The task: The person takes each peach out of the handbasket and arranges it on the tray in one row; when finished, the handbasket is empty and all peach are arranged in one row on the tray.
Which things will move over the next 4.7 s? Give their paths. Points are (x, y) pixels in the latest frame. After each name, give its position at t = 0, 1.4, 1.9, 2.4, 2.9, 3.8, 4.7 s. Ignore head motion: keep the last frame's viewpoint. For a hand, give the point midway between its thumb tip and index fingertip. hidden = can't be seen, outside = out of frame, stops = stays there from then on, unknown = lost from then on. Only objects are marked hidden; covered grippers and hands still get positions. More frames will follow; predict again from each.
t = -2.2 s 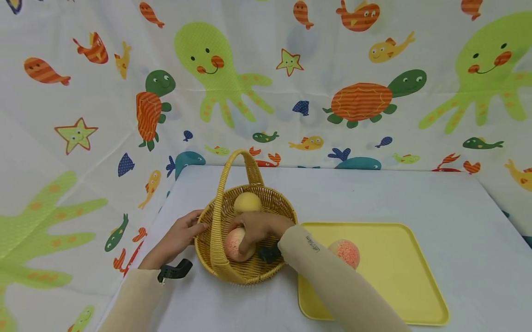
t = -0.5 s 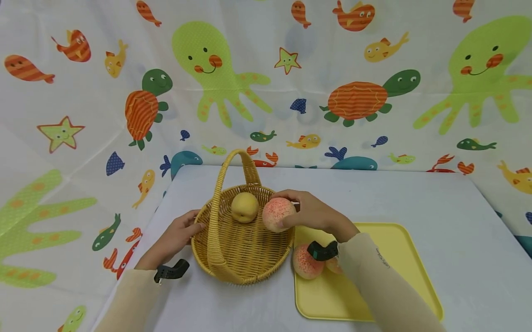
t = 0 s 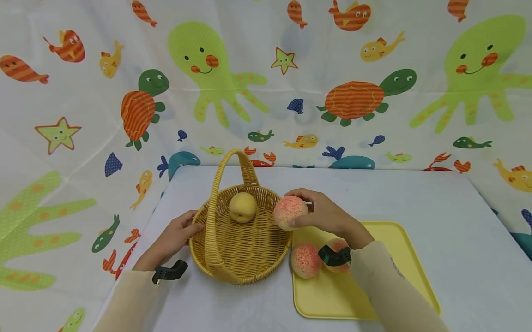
pink speckled peach: (290, 213) (346, 215) (362, 223) (368, 230) (370, 236) (368, 239) (370, 243)
right hand: (281, 210) (340, 212) (357, 218) (363, 225) (364, 231) (362, 234) (361, 236)

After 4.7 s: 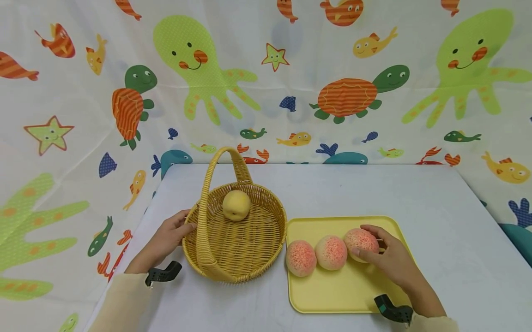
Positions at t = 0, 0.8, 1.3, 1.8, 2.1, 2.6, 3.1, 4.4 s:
right hand: (353, 237) (353, 238) (353, 237) (356, 226) (350, 211) (301, 187) (258, 184) (230, 202)

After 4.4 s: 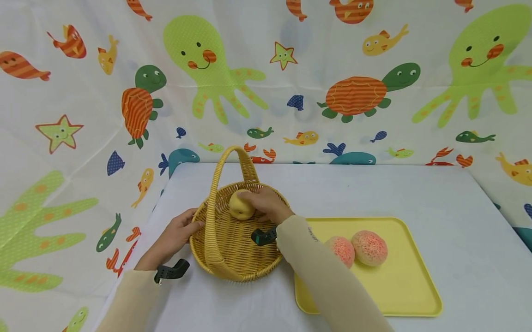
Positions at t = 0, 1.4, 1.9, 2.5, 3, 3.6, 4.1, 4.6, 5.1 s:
yellow peach with red blush: (242, 205) (239, 209) (249, 204) (272, 203) (305, 205) (350, 212) (380, 220) (401, 227) (407, 235)
right hand: (238, 201) (232, 209) (241, 200) (265, 197) (301, 199) (348, 206) (379, 215) (401, 220) (405, 228)

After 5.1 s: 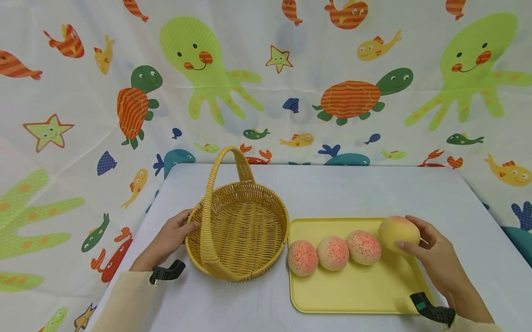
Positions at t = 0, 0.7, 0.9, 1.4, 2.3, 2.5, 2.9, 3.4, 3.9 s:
right hand: (398, 228) (395, 234) (394, 237) stops

